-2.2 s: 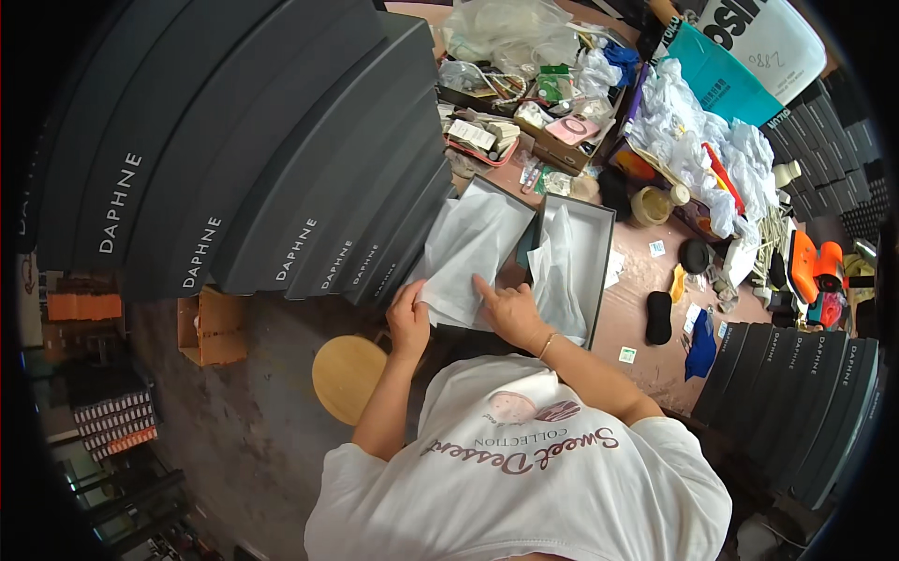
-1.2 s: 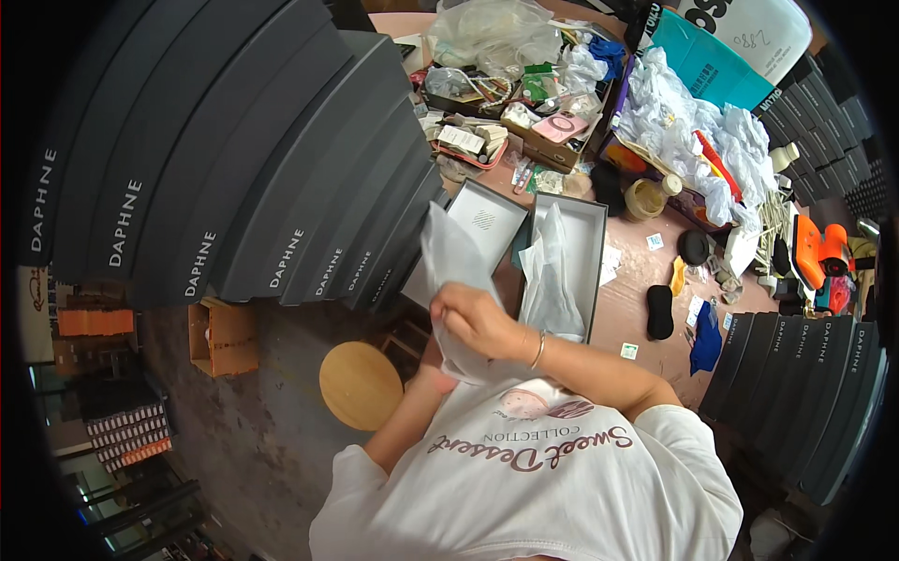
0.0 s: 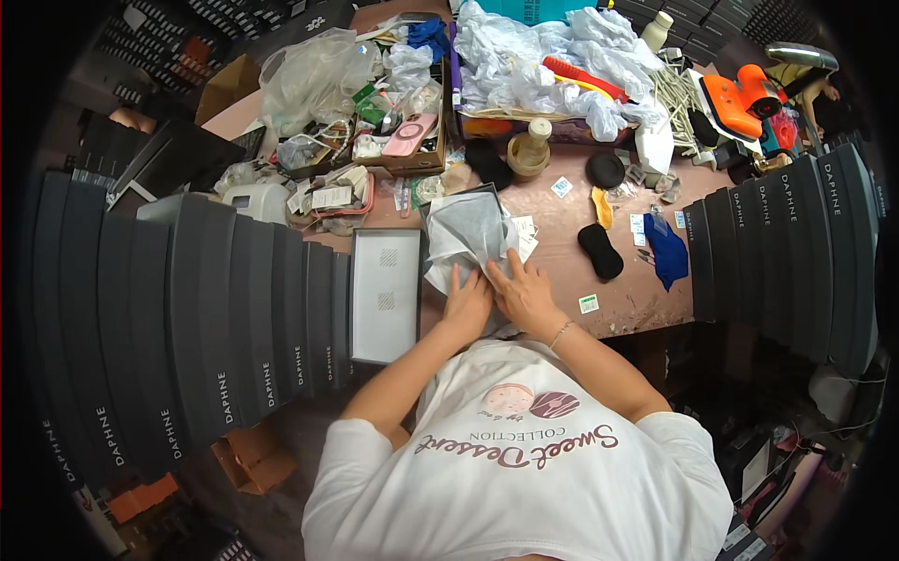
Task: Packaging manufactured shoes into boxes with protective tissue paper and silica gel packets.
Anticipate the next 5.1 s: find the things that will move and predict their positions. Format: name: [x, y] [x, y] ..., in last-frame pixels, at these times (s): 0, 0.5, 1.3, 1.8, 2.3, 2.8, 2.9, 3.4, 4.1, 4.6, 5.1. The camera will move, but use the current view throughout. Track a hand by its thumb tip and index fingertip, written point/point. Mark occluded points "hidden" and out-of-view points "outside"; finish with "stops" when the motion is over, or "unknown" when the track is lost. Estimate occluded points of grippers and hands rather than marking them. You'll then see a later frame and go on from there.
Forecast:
white tissue shoe bag: [468, 245] [479, 283] [483, 294] [483, 294] [483, 294] [483, 294] [483, 294] [483, 294] hidden hidden hidden
black shoe in tissue wrapping: [471, 259] [495, 294] [545, 271] [545, 271] [545, 271] [545, 271] [545, 271] [545, 271] hidden hidden hidden
gray shoebox base: [472, 252] [476, 280] [477, 287] [475, 289] [472, 285] [492, 280] [491, 280] [524, 276] [575, 312] [522, 281] [594, 283]
gray DAPHNE shoebox lid: [385, 295] [385, 295] [385, 295] [385, 295] [385, 295] [385, 295] [385, 295] [385, 295] [534, 265] [521, 273] [602, 276]
white paper tags: [525, 237] [525, 237] [524, 237] [548, 282] [560, 329] [539, 276] [539, 276] [539, 276] hidden hidden hidden
small green and white label: [589, 303] [589, 303] [589, 303] [589, 303] [563, 330] [526, 290] [526, 290] [526, 290] hidden hidden hidden
left hand: [484, 308]/[491, 280] [471, 303]/[474, 286] [443, 326]/[428, 309] [459, 308]/[450, 290] [445, 323]/[422, 301] [465, 331]/[450, 304] [466, 329]/[452, 302] [473, 322]/[446, 307] [486, 322]/[488, 313] [491, 304]/[482, 298] [512, 278]/[538, 267]
right hand: [503, 295]/[494, 262] [499, 302]/[494, 283] [530, 256]/[526, 233] [539, 298]/[536, 289] [548, 334]/[546, 325] [598, 227]/[598, 225] [593, 210]/[592, 205] [561, 191]/[563, 181] [575, 268]/[571, 242] [535, 264]/[547, 247] [588, 356]/[626, 291]

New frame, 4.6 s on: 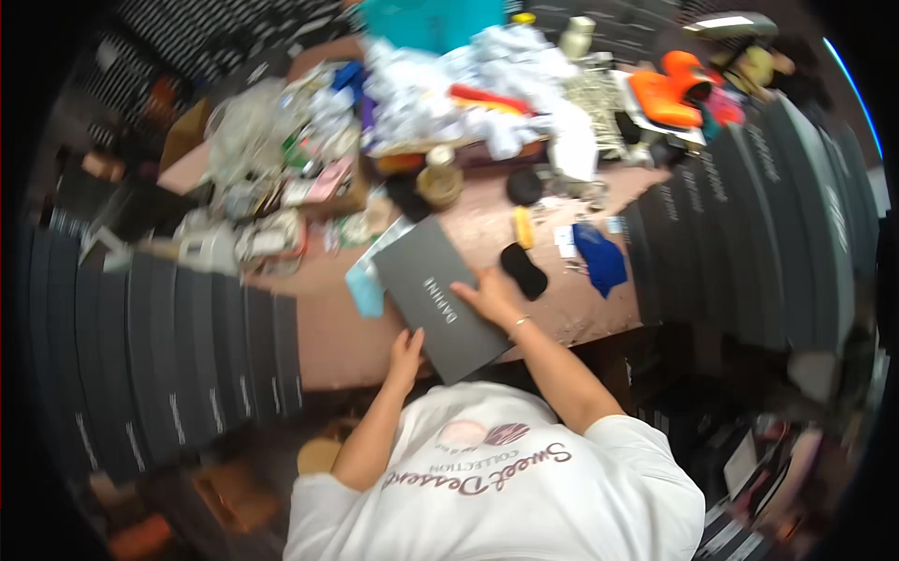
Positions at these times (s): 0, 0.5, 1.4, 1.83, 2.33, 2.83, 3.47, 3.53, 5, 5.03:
gray shoebox base: [449, 306] [472, 291] [825, 217] [837, 185] stops
gray DAPHNE shoebox lid: [441, 299] [471, 282] [864, 202] [857, 178] stops
gray shoebox base: hidden hidden hidden hidden hidden hidden [355, 475] [372, 448] [416, 299] [416, 299]
gray shoebox lid with white emblem: hidden hidden hidden hidden hidden hidden [274, 428] [323, 408] [331, 346] [331, 344]
left hand: [422, 332]/[417, 327] [411, 305]/[442, 291] [775, 162]/[728, 135] [732, 168]/[688, 136] [357, 409]/[327, 382] [361, 428]/[347, 407] [233, 412]/[263, 354] [283, 397]/[304, 357] [315, 349]/[300, 336] [330, 345]/[317, 332]
right hand: [456, 288]/[471, 270] [487, 372]/[517, 303] [847, 304]/[844, 272] [833, 327]/[844, 317] [231, 531]/outside unknown

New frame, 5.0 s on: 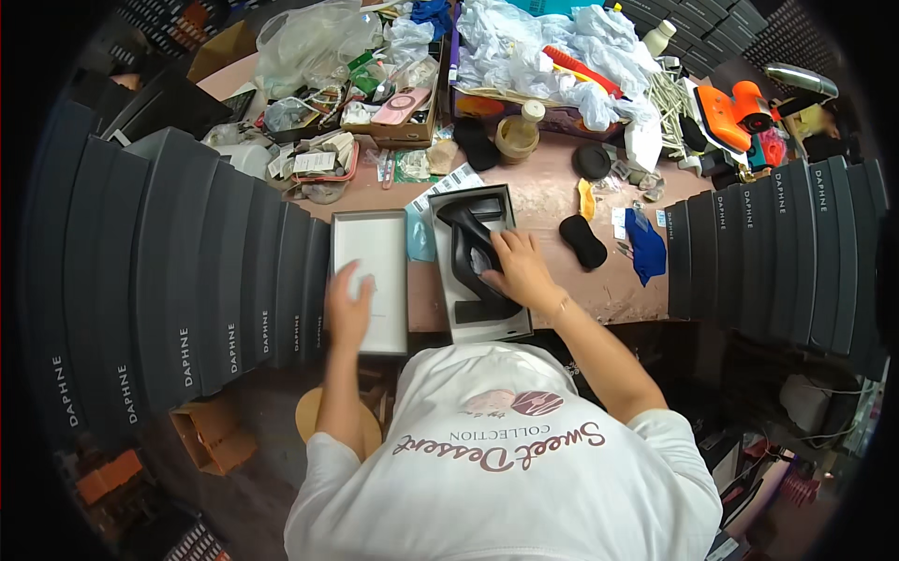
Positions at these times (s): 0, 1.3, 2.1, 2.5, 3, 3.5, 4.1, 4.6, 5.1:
black high-heeled shoe: [473, 236] [439, 306] [442, 300] [443, 290] [433, 283] [427, 284] [439, 288] [349, 274] hidden
white toe shaper insert: hidden hidden [445, 288] [444, 284] [431, 288] [422, 283] hidden hidden hidden
left hand: [370, 280]/[357, 263] [426, 303]/[444, 292] [429, 293]/[436, 281] [408, 278]/[435, 269] [401, 276]/[429, 272] [403, 273]/[430, 271] [406, 269]/[436, 266] [339, 255]/[318, 243] [560, 111]/[578, 103]
right hand: [486, 275]/[488, 242] [499, 203]/[494, 196] [469, 304]/[455, 281] [463, 300]/[465, 294] [452, 311]/[446, 294] [443, 307]/[441, 302] [431, 281]/[432, 279] [570, 144]/[568, 130] [599, 96]/[586, 90]

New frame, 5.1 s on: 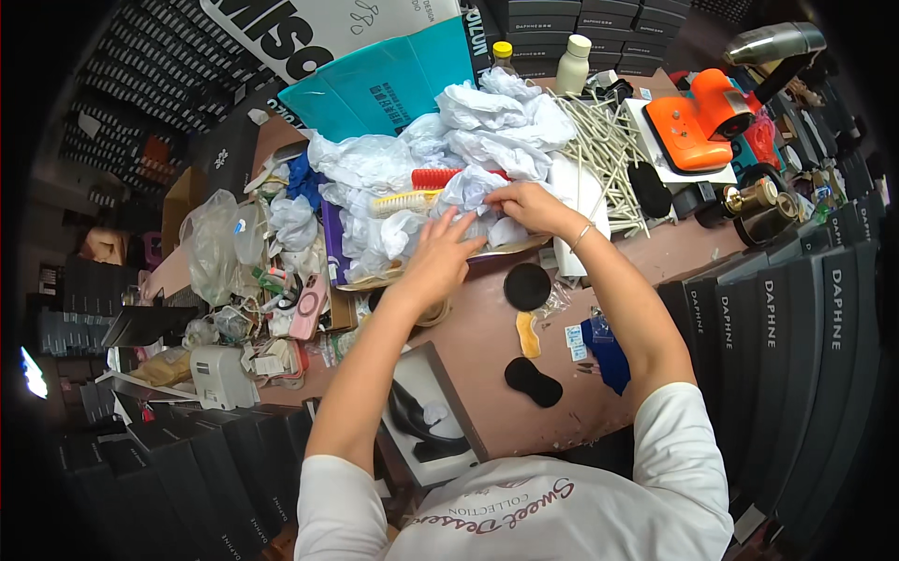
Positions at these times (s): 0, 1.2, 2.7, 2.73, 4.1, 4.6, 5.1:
black high-heeled shoe: hidden [344, 442] [337, 436] [339, 437] [393, 462] [347, 449] [347, 449]
black high-heeled shoe: [417, 424] [417, 424] [417, 424] [417, 424] [417, 424] [405, 424] [407, 440]
white toe shaper insert: hidden [335, 431] [331, 423] [332, 422] [378, 447] [341, 440] [341, 440]
small crumpled tissue wad: [434, 412] [434, 412] [432, 404] [434, 402] [381, 457] [343, 452] hidden
left hand: [455, 262]/[475, 239] [429, 436]/[396, 430] [333, 443]/[339, 432] [333, 444]/[340, 433] [387, 478]/[379, 453] [375, 448]/[388, 431] [400, 429]/[396, 416]
right hand: [505, 206]/[488, 202] [484, 258]/[475, 238] [442, 411]/[438, 403] [443, 406]/[439, 398] [375, 464]/[360, 413] [421, 456]/[415, 443] [502, 305]/[489, 294]

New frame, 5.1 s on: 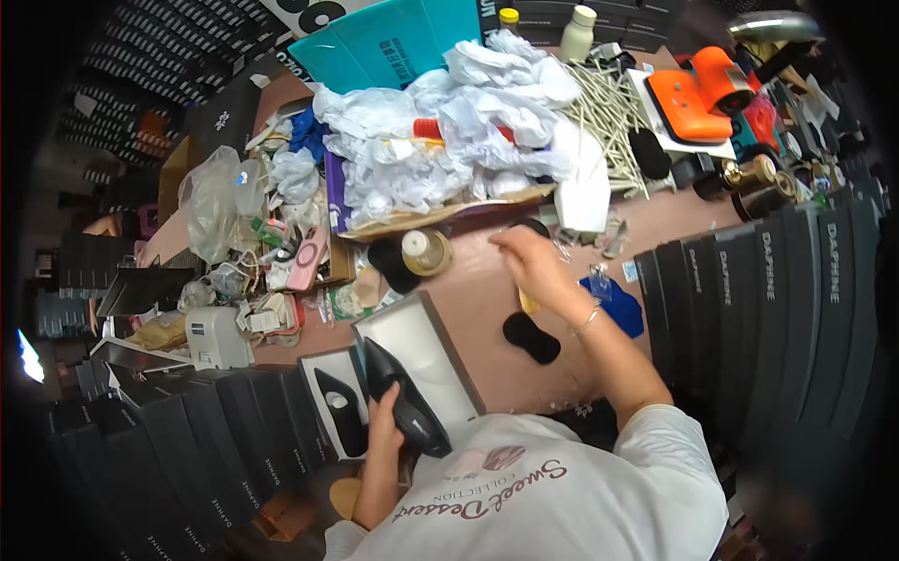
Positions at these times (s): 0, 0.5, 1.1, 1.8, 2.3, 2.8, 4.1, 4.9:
black high-heeled shoe: [405, 397] [429, 398] [428, 398] [414, 393] [414, 385] [413, 382] [430, 380] [430, 380]
white toe shaper insert: hidden hidden hidden hidden hidden hidden [467, 204] [449, 178]
heap of crumpled white tissue paper: [442, 137] [453, 133] [454, 126] [462, 123] [462, 119] [462, 119] [449, 121] [457, 123]
yellow brush with white bristles: [431, 143] [431, 143] [431, 143] [431, 143] [431, 143] [431, 143] [417, 148] [408, 138]
left hand: [397, 385]/[393, 373] [428, 393]/[420, 385] [425, 393]/[417, 387] [417, 388]/[412, 380] [417, 381]/[416, 376] [413, 377]/[412, 374] [459, 206]/[441, 172] [432, 185]/[436, 158]
right hand: [506, 253]/[493, 241] [487, 187]/[477, 190] [483, 193]/[472, 195] [450, 185]/[452, 196] [565, 244]/[569, 240] [605, 178]/[597, 178] [481, 200]/[514, 211] [499, 152]/[499, 183]

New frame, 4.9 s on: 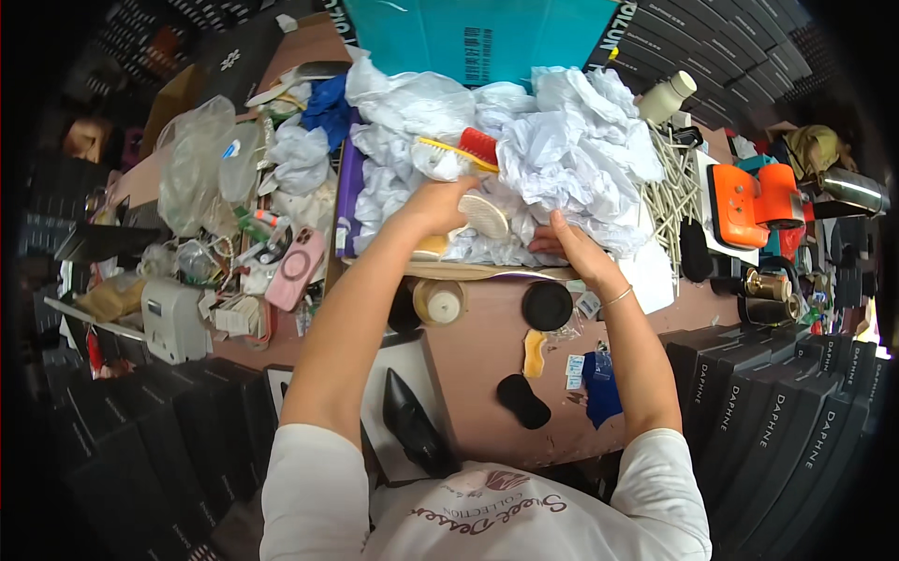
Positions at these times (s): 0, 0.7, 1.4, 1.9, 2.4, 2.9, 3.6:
white toe shaper insert: [483, 215] [477, 225] [487, 218] [478, 251] [478, 251] [478, 251] hidden
left hand: [463, 218]/[474, 186] [462, 224]/[463, 193] [470, 225]/[468, 192] [419, 247]/[459, 215] [423, 226]/[468, 200] [423, 237]/[469, 203] [407, 282]/[408, 266]
right hand: [555, 210]/[535, 235] [524, 266]/[527, 273] [536, 236]/[530, 243] [521, 246]/[510, 251] [521, 249]/[511, 250] [512, 266]/[515, 262] [511, 262]/[521, 238]

